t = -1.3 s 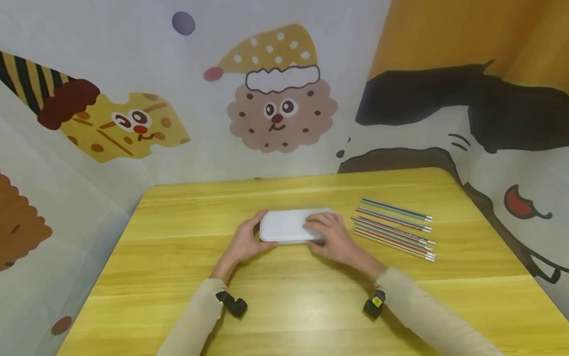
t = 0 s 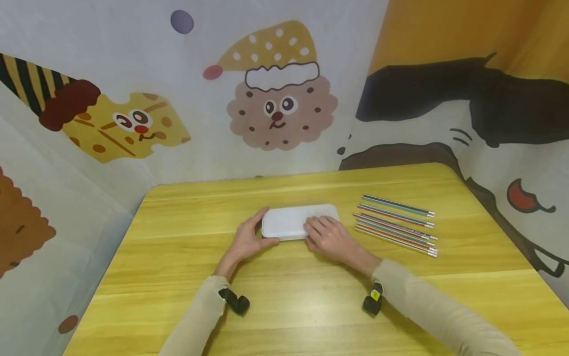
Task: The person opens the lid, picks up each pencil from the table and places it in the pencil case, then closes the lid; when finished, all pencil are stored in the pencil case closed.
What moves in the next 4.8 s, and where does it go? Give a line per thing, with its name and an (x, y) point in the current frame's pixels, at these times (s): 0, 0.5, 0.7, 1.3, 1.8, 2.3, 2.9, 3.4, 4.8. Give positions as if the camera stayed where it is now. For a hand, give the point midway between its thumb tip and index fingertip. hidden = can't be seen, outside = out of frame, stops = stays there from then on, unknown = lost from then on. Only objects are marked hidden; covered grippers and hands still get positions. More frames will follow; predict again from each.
right hand: (307, 232) (307, 231) (306, 231) (307, 223) (325, 218) (330, 210) (330, 196) (330, 184) (336, 184)

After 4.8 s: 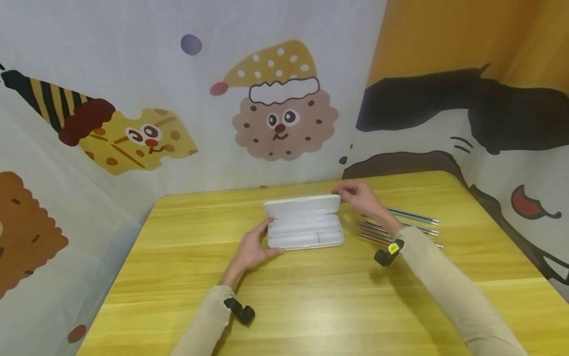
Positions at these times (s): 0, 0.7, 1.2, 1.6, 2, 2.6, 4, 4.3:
yellow striped pencil: (399, 249) (399, 249) (399, 249) (399, 249) (399, 249) (399, 250) (394, 246) (375, 239)
right hand: (338, 192) (355, 199) (381, 222) (410, 248) (423, 259) (426, 262) (420, 258) (401, 249)

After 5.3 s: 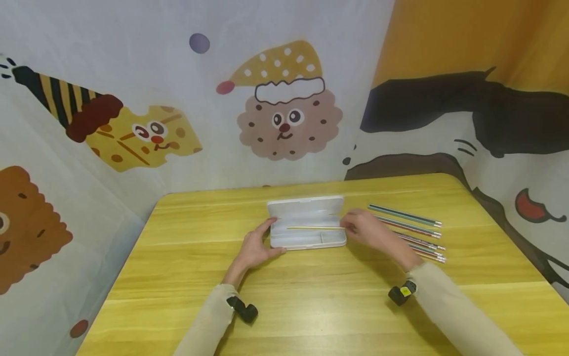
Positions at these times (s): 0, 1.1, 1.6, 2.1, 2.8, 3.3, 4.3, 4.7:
yellow striped pencil: (324, 228) (306, 231) stops
yellow striped pencil: (402, 248) (402, 248) (402, 248) (402, 248) (402, 248) (404, 249) (402, 248) (384, 239)
right hand: (346, 229) (329, 228) (349, 226) (409, 251) (435, 263) (436, 263) (432, 260) (412, 248)

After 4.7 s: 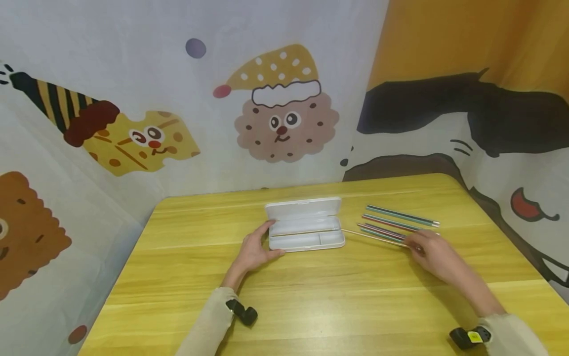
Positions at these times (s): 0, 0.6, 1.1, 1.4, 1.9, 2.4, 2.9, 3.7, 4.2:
yellow striped pencil: (381, 239) (351, 230) (322, 228) (313, 229) (307, 230) stops
right hand: (410, 248) (377, 235) (356, 229) (346, 228) (339, 228) (336, 230) (337, 226) (425, 256) (433, 258)

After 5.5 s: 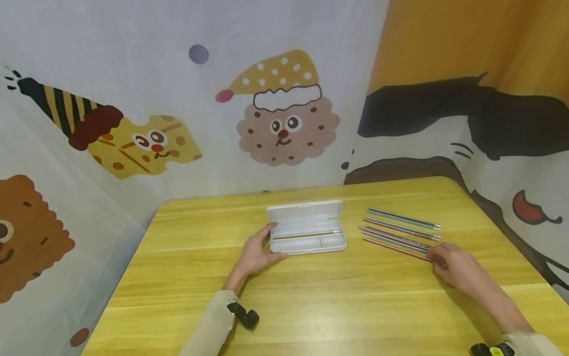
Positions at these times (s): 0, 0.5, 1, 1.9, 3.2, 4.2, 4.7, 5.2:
red striped pencil: (403, 251) (398, 245) (371, 236) (326, 231) (306, 232) stops
right hand: (434, 264) (428, 259) (400, 246) (353, 231) (332, 232) (401, 244) (424, 254) (423, 255)

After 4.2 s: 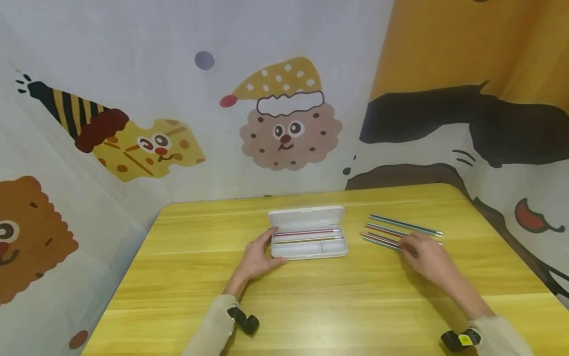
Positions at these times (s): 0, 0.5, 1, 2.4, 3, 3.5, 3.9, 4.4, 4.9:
teal striped pencil: (399, 250) (403, 251) (403, 252) (390, 246) (361, 239) (331, 235) (317, 235) (309, 236) (308, 237)
right hand: (403, 250) (426, 261) (425, 262) (411, 255) (381, 246) (360, 238) (347, 236) (337, 235) (331, 236)

